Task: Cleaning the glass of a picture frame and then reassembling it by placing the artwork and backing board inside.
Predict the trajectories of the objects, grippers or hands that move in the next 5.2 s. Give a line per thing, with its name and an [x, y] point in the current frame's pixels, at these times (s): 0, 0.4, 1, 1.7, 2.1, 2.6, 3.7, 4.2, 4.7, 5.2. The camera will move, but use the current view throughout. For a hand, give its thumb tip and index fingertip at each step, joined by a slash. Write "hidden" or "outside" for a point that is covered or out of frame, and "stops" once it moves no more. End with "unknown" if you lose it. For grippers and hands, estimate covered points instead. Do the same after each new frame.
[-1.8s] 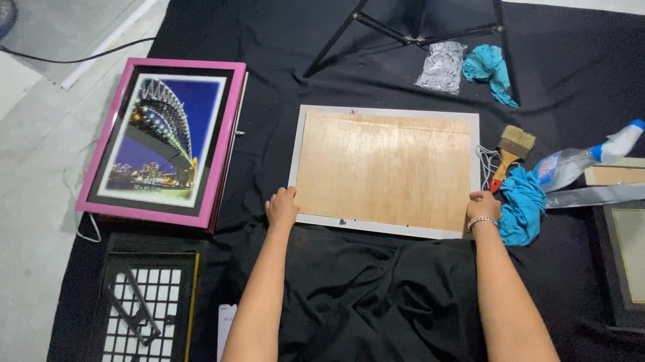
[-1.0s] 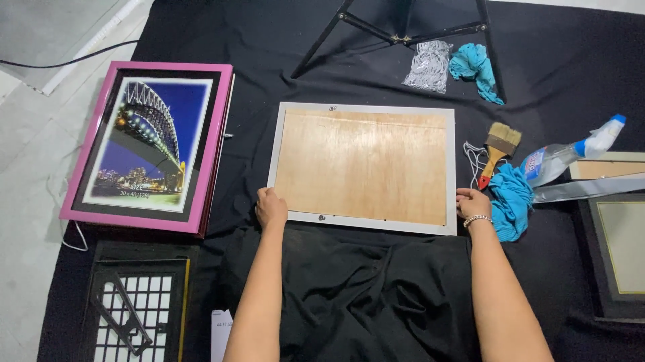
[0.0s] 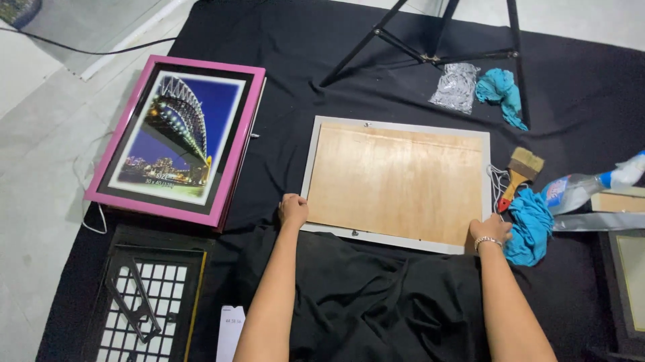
left hand: [301, 203]/[306, 204] [300, 201]/[308, 201] [298, 202]/[297, 192] [295, 192]/[299, 190] [302, 196]/[301, 190] [306, 194]/[301, 192] [305, 203]/[311, 203] [311, 209]/[313, 205] [312, 209]/[312, 201] [310, 208]/[310, 201]
right hand: [477, 223]/[493, 216] [394, 211]/[390, 200] [339, 215]/[327, 196] [340, 226]/[331, 199] [338, 229]/[333, 198] [343, 225]/[333, 197] [491, 227]/[502, 217] [480, 219]/[491, 216] [481, 221]/[487, 215] [489, 216]/[496, 210]

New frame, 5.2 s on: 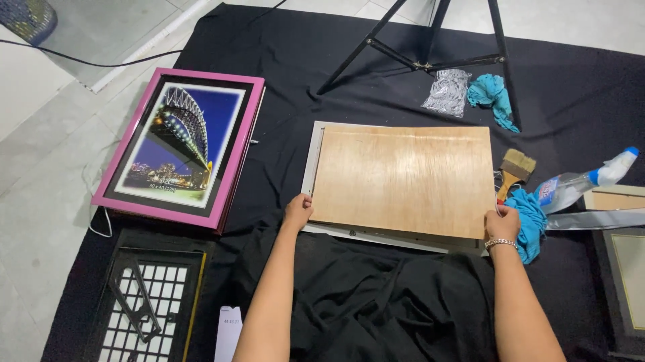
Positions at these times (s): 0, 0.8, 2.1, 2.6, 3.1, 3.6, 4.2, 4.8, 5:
left hand: [311, 209]/[311, 201] [307, 210]/[309, 205] [310, 207]/[308, 207] [307, 211]/[305, 199] [308, 212]/[305, 202] [309, 211]/[304, 206] [310, 210]/[300, 193] [306, 207]/[307, 191] [306, 206]/[308, 192]
right hand: [487, 213]/[493, 208] [483, 218]/[485, 214] [488, 210]/[490, 203] [472, 216]/[480, 207] [469, 219]/[480, 214] [473, 220]/[481, 215] stops

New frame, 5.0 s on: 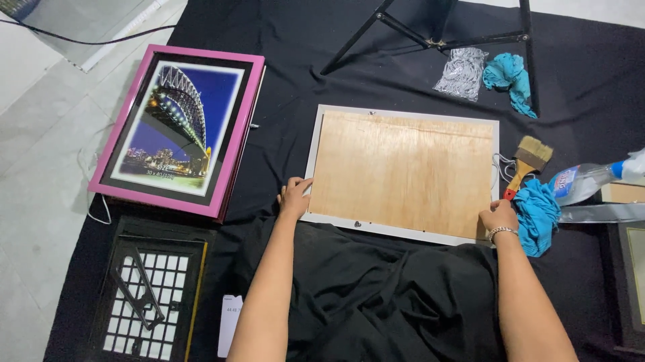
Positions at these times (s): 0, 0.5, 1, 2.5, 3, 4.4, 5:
wooden backing board: [404, 174] [401, 175] [401, 173] [392, 169] [393, 167] [387, 166] [382, 169]
white picture frame: [403, 175] [401, 176] [400, 174] [393, 169] [393, 168] [388, 169] [388, 169]
left hand: [309, 195]/[312, 180] [316, 195]/[303, 178] [317, 193]/[297, 190] [308, 187]/[290, 184] [310, 187]/[290, 182] [449, 235]/[467, 214] [461, 236]/[468, 225]
right hand: [485, 213]/[492, 206] [481, 212]/[492, 206] [475, 210]/[487, 197] [465, 206]/[476, 196] [470, 208]/[476, 194] [480, 206]/[486, 209] [491, 204]/[491, 200]

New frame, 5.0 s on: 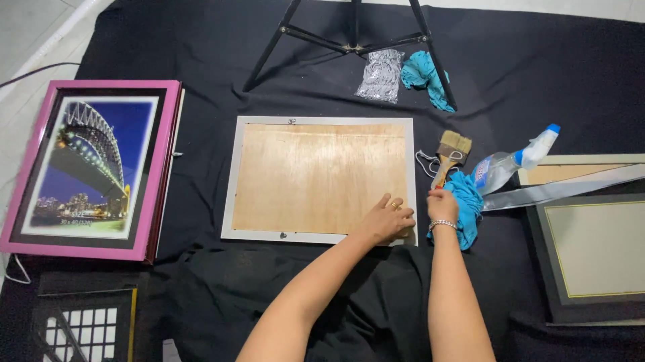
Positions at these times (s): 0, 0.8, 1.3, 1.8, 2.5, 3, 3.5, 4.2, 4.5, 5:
left hand: [404, 233]/[410, 221] [388, 228]/[398, 217] [383, 226]/[383, 223] [383, 225]/[384, 220] [384, 222]/[384, 221] [386, 225]/[386, 222] [351, 218]/[360, 210] [348, 245]/[353, 232] [350, 244]/[354, 233] [351, 252]/[355, 240]
right hand: [431, 196]/[430, 193] [401, 220]/[405, 215] [386, 232]/[412, 238] [396, 233]/[408, 242] [395, 234]/[406, 242] [403, 207]/[407, 205] [400, 211]/[407, 204] [390, 211]/[401, 217] [393, 207]/[405, 213] [392, 218]/[405, 221]

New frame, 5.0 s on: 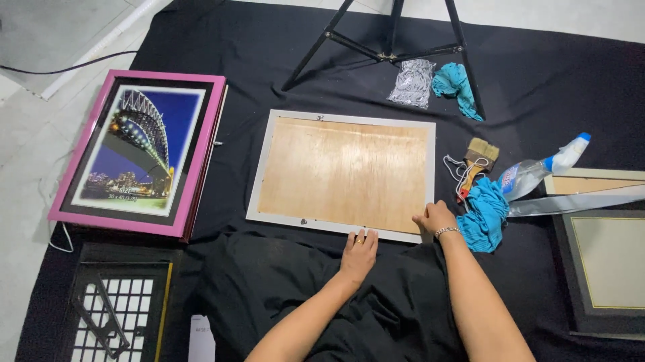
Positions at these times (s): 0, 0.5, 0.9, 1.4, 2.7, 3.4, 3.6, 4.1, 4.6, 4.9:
left hand: [372, 245]/[376, 234] [409, 235]/[415, 228] [419, 230]/[422, 227] [419, 226]/[421, 225] [427, 226]/[422, 226] [423, 223]/[426, 223] [425, 222]/[425, 222] [422, 214]/[424, 221] stops
right hand: [413, 216]/[426, 219] [433, 202]/[430, 199] [432, 204]/[425, 198] [417, 211]/[432, 202] [415, 197]/[430, 203] [417, 197]/[427, 202] [418, 197]/[428, 202] [430, 160]/[430, 154] [429, 155]/[432, 158] [423, 154]/[430, 156]

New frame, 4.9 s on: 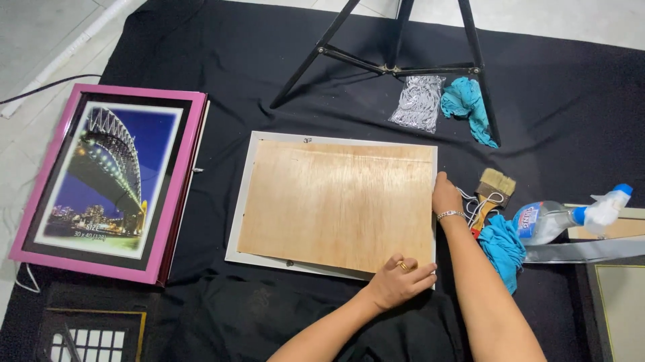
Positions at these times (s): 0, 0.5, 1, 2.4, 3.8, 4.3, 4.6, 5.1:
left hand: [424, 270]/[427, 279] [418, 271]/[421, 276] [399, 274]/[407, 267] [376, 297]/[385, 286] [363, 292]/[363, 278] stops
right hand: [429, 185]/[437, 186] [435, 207]/[442, 196] [445, 247]/[443, 242] [413, 263]/[430, 260] [372, 268]/[374, 266] [374, 270]/[374, 266] [440, 235]/[439, 231] [421, 260]/[430, 256]

